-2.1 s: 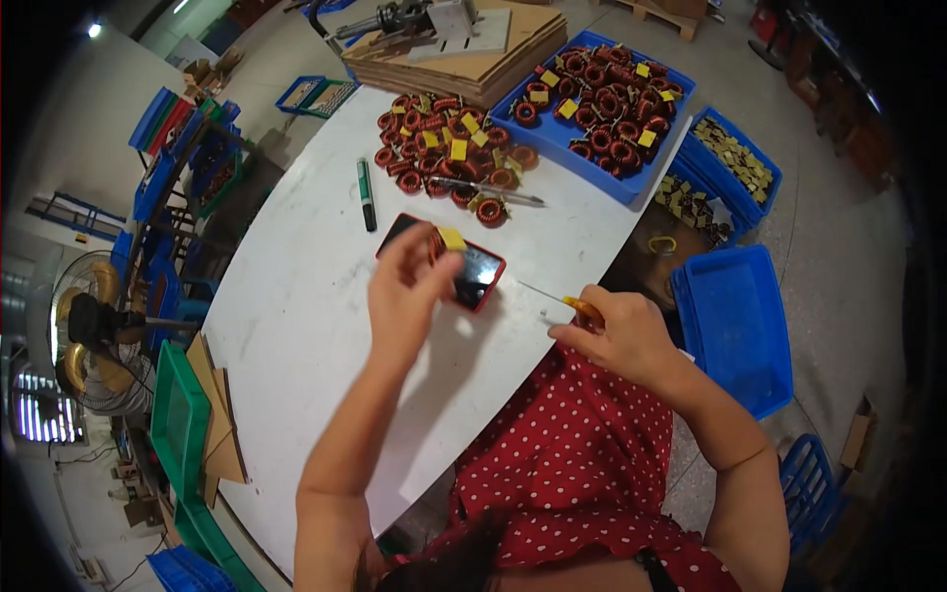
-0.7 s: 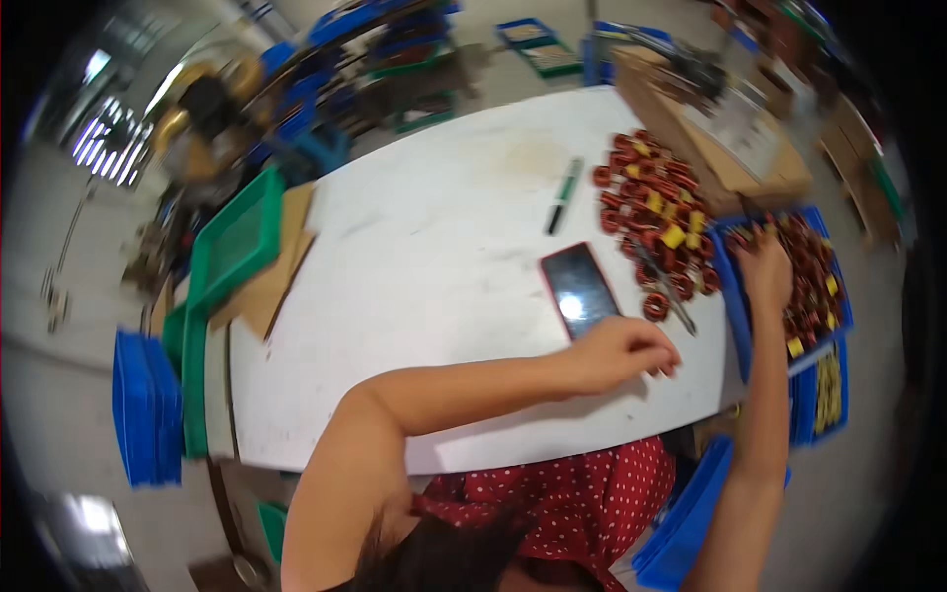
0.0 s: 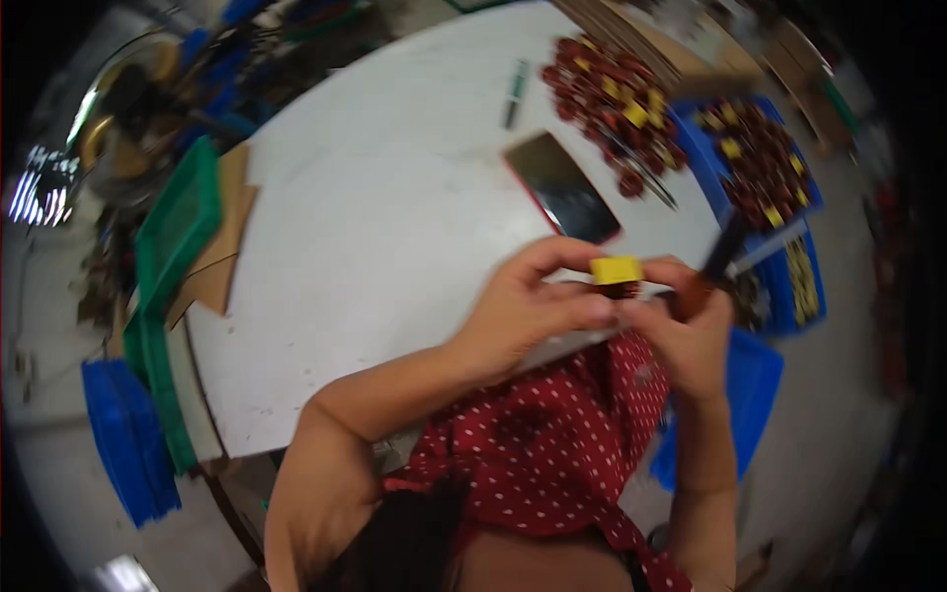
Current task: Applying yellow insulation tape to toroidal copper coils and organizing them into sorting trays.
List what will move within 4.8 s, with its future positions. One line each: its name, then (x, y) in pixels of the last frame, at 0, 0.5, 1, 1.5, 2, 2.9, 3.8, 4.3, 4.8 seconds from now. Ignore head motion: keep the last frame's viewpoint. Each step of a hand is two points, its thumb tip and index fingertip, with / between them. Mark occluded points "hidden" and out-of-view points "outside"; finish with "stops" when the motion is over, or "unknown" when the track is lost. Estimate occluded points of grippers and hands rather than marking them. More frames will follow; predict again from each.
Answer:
copper coil with yellow base: (617, 277) (592, 332) (547, 328) (553, 358) (558, 355) (555, 353) (534, 344) stops
knife with orange taped handle: (713, 268) (677, 365) (657, 327) (628, 300) (643, 288) (641, 297) (577, 354) (685, 259) (572, 351)
left hand: (600, 301)/(601, 252) (570, 326)/(581, 305) (557, 362)/(547, 303) (539, 352)/(585, 329) (515, 338)/(567, 333) (526, 331)/(579, 330) (543, 391)/(532, 309) (539, 377)/(519, 311) (543, 380)/(525, 313)
right hand: (626, 311)/(634, 277) (579, 365)/(610, 335) (603, 362)/(629, 329) (558, 394)/(551, 315) (557, 379)/(574, 330) (574, 376)/(567, 319) (589, 376)/(619, 363) (676, 272)/(680, 282) (585, 366)/(614, 362)

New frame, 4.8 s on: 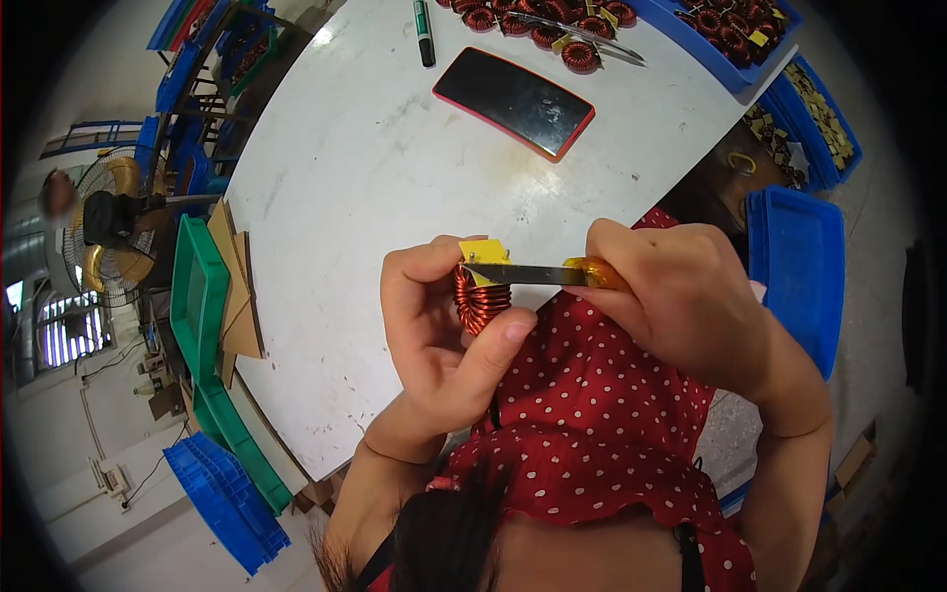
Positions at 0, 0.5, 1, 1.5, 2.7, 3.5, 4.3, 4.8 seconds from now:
copper coil with yellow base: (482, 287) (478, 297) (484, 283) (470, 259) (458, 304) (489, 351) (473, 297) (488, 308)
knife with orange taped handle: (559, 275) (660, 87) (560, 272) (545, 234) (631, 157) (641, 98) (582, 264) (608, 243)
left hand: (525, 325)/(462, 253) (501, 334)/(452, 263) (517, 320)/(457, 249) (495, 286)/(450, 234) (375, 345)/(524, 291) (362, 298)/(516, 375) (387, 253)/(517, 335) (394, 262)/(529, 344)
right hand: (584, 289)/(619, 272) (652, 95)/(677, 109) (578, 291)/(618, 267) (595, 206)/(620, 209) (610, 183)/(635, 172) (639, 109)/(666, 117) (608, 269)/(630, 248) (611, 265)/(645, 246)

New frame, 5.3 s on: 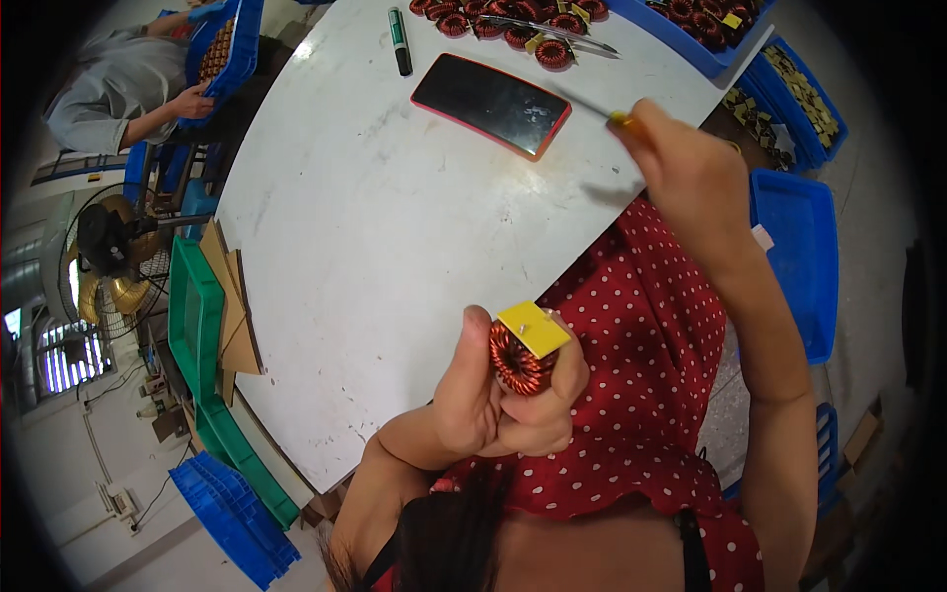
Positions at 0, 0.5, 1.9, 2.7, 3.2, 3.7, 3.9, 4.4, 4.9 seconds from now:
copper coil with yellow base: (525, 348) (506, 293) hidden hidden hidden hidden hidden hidden hidden
knife with orange taped handle: (608, 115) (577, 266) (640, 220) (615, 217) (637, 131) (554, 105) (589, 114) (615, 98) (599, 115)
smartphone in red case: (491, 105) (491, 105) (491, 105) (491, 105) (491, 105) (524, 111) (535, 115) (555, 103) (553, 110)
large blue tray with rows of coils: (222, 52) (222, 52) (222, 52) (262, 138) (272, 151) (291, 147) (277, 161) (281, 207) (331, 218)
left hand: (428, 272)/(525, 383) (505, 334)/(508, 262) (369, 87)/(355, 64) (310, 191)/(280, 196) (313, 225)/(297, 232) (308, 244)/(298, 251) (316, 247)/(303, 251) (356, 284)/(337, 286) (392, 353)/(374, 353)
right hand: (626, 128)/(646, 136) (591, 281)/(618, 258) (641, 237)/(656, 239) (610, 251)/(632, 236) (632, 158)/(649, 147) (558, 160)/(580, 82) (587, 162)/(601, 90) (606, 144)/(611, 81) (599, 165)/(602, 97)

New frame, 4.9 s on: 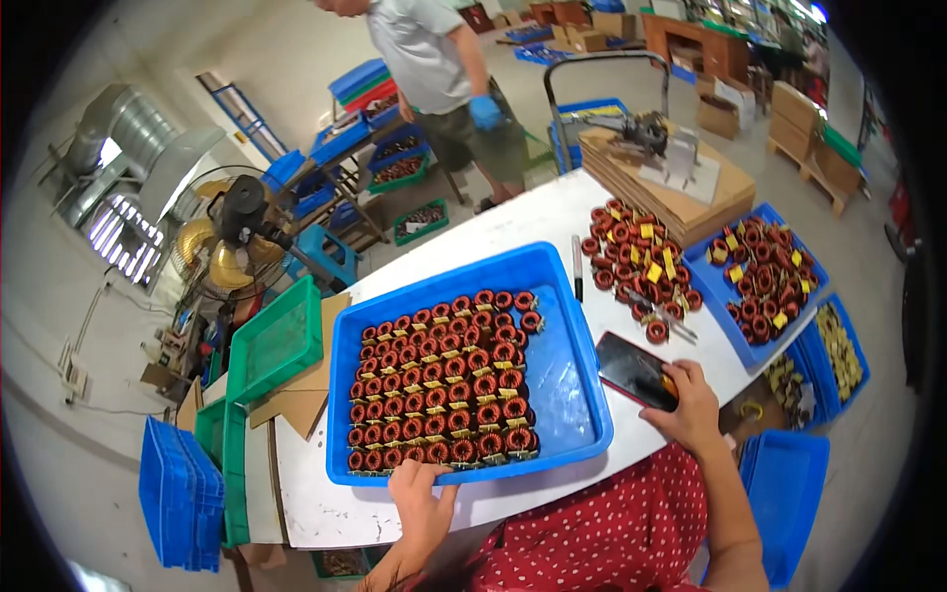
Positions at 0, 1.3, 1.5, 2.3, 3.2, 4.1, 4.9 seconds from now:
knife with orange taped handle: (663, 380) (705, 360) (697, 350) stops
large blue tray with rows of coils: (465, 370) (467, 378) (467, 378) (473, 401) (475, 395) (548, 324) (557, 318)
left hand: (456, 481)/(447, 475) (336, 448)/(331, 443) (305, 433)/(302, 435) (332, 453)/(342, 458) (339, 461)/(342, 468) (369, 518)/(361, 515) outside
right hand: (649, 414)/(670, 369) (716, 370)/(714, 351) (709, 361)/(708, 339) (557, 375)/(542, 363) (608, 350)/(578, 327) (634, 325)/(608, 294) (643, 319)/(636, 284)

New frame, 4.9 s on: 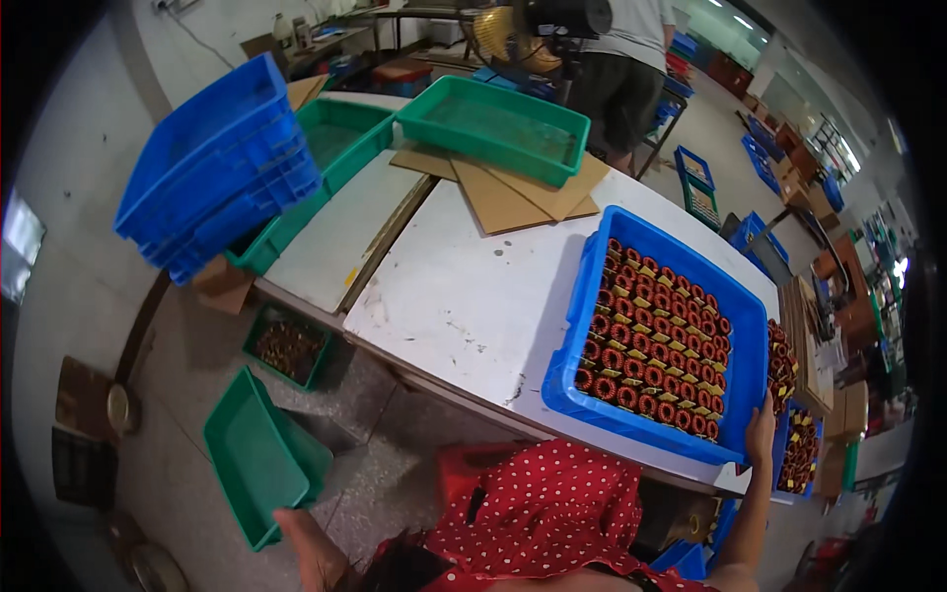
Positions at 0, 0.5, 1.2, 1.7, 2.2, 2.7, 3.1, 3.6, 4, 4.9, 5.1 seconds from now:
large blue tray with rows of coils: (663, 340) (633, 333) (627, 334) (627, 337) (632, 339) (637, 337) (638, 339) (640, 344) (640, 345) (666, 349) (666, 349)
empty green plastic tray: (262, 456) (128, 430) (187, 135) (310, 240) (364, 265) (387, 258) (399, 263) (441, 270) (457, 243) (442, 241) (442, 241)
left hand: (283, 505)/(288, 506) (157, 549)/(149, 551) unknown
right hand: (757, 408)/(769, 387) (747, 406)/(758, 386) (741, 414)/(757, 386) (745, 411)/(760, 387) (748, 408)/(760, 387) (748, 407)/(761, 386) (750, 408)/(763, 387) (750, 412)/(763, 390) (747, 411)/(760, 390) (617, 511)/(623, 504) (615, 501)/(628, 493)

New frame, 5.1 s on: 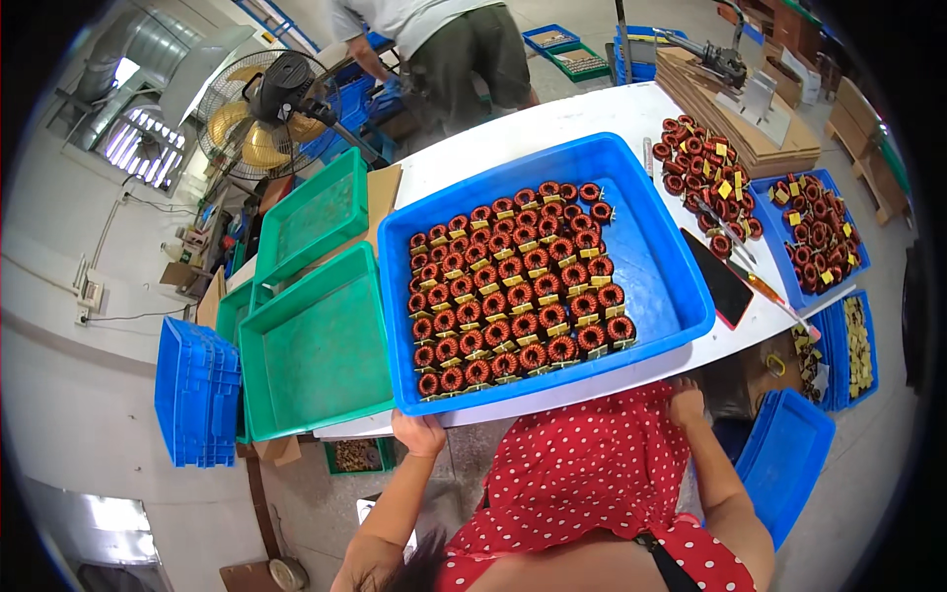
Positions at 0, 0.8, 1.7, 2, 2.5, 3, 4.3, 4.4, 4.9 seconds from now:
left hand: (427, 405)/(423, 393) (443, 405)/(432, 391) (439, 410)/(428, 396) (444, 403)/(438, 401) (490, 440)/(490, 431) (470, 481)/(469, 480) (523, 453)/(522, 441) (526, 454)/(525, 442) (535, 444)/(532, 428)
right hand: (664, 405)/(674, 387) (590, 431)/(601, 427) (557, 464)/(571, 462) (561, 429)/(574, 432) (535, 441)/(542, 421) (551, 430)/(560, 430) (530, 464)/(535, 466) (517, 467)/(522, 468) (547, 442)/(553, 439)

